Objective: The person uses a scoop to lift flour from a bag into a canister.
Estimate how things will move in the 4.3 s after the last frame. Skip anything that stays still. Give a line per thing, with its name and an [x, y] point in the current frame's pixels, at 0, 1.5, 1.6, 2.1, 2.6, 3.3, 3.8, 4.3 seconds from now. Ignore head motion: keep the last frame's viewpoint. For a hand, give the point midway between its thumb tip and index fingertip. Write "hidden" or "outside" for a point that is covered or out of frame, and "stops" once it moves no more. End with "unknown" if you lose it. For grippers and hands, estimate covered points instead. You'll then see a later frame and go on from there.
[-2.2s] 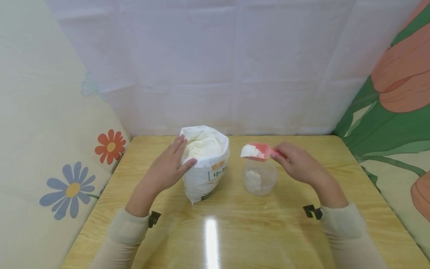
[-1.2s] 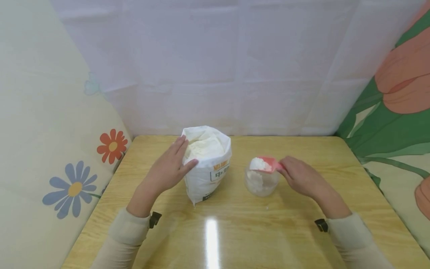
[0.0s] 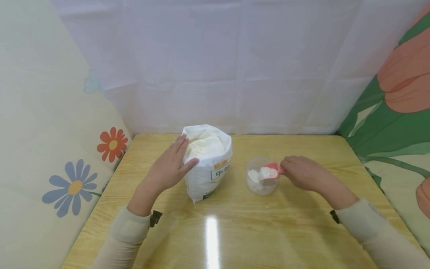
pink plastic scoop: [273, 171] [276, 158] [276, 155] [265, 145] [249, 136] [231, 136] [221, 139] [214, 140]
right hand: [286, 175] [289, 162] [290, 159] [281, 150] [264, 140] [242, 138] [236, 140] [228, 139]

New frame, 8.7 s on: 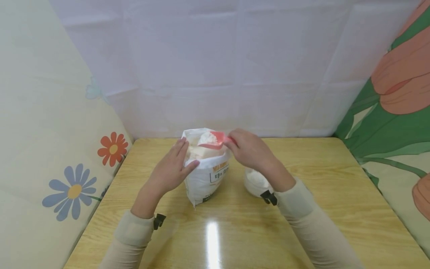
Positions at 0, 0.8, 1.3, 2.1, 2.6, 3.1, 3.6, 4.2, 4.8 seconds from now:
pink plastic scoop: [216, 140] [230, 140] [243, 139] [253, 143] [259, 148] [263, 155] [268, 159] [272, 165] [275, 169]
right hand: [228, 144] [242, 145] [255, 144] [266, 148] [273, 155] [276, 160] [280, 164] [285, 171] [288, 176]

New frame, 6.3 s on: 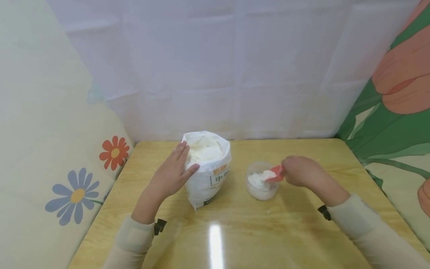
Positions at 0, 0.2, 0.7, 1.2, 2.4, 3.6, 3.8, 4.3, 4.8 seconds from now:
pink plastic scoop: [275, 174] [275, 171] [277, 170] [268, 156] [218, 150] [200, 155] [199, 155] [203, 154] [204, 152]
right hand: [289, 176] [289, 174] [289, 173] [285, 160] [229, 149] [212, 158] [207, 157] [210, 156] [213, 153]

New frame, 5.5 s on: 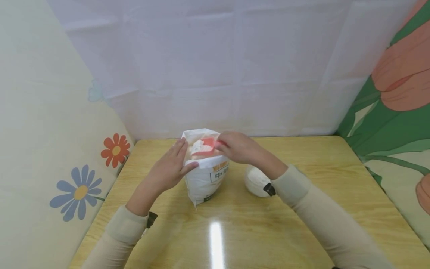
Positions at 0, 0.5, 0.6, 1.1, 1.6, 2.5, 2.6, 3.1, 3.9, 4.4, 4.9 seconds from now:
pink plastic scoop: [208, 146] [211, 143] [211, 142] [219, 141] [236, 141] [263, 152] [265, 154] [272, 160] [273, 169] stops
right hand: [217, 147] [221, 145] [221, 145] [231, 144] [251, 146] [278, 157] [280, 159] [287, 166] [284, 172] stops

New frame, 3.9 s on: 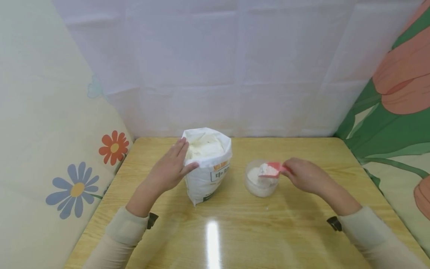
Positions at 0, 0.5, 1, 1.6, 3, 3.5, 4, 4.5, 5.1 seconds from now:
pink plastic scoop: [273, 170] [273, 171] [273, 169] [275, 164] [256, 143] [238, 140] [231, 140] [227, 141] [219, 143]
right hand: [284, 173] [284, 174] [286, 172] [287, 167] [269, 147] [252, 142] [243, 142] [240, 143] [233, 143]

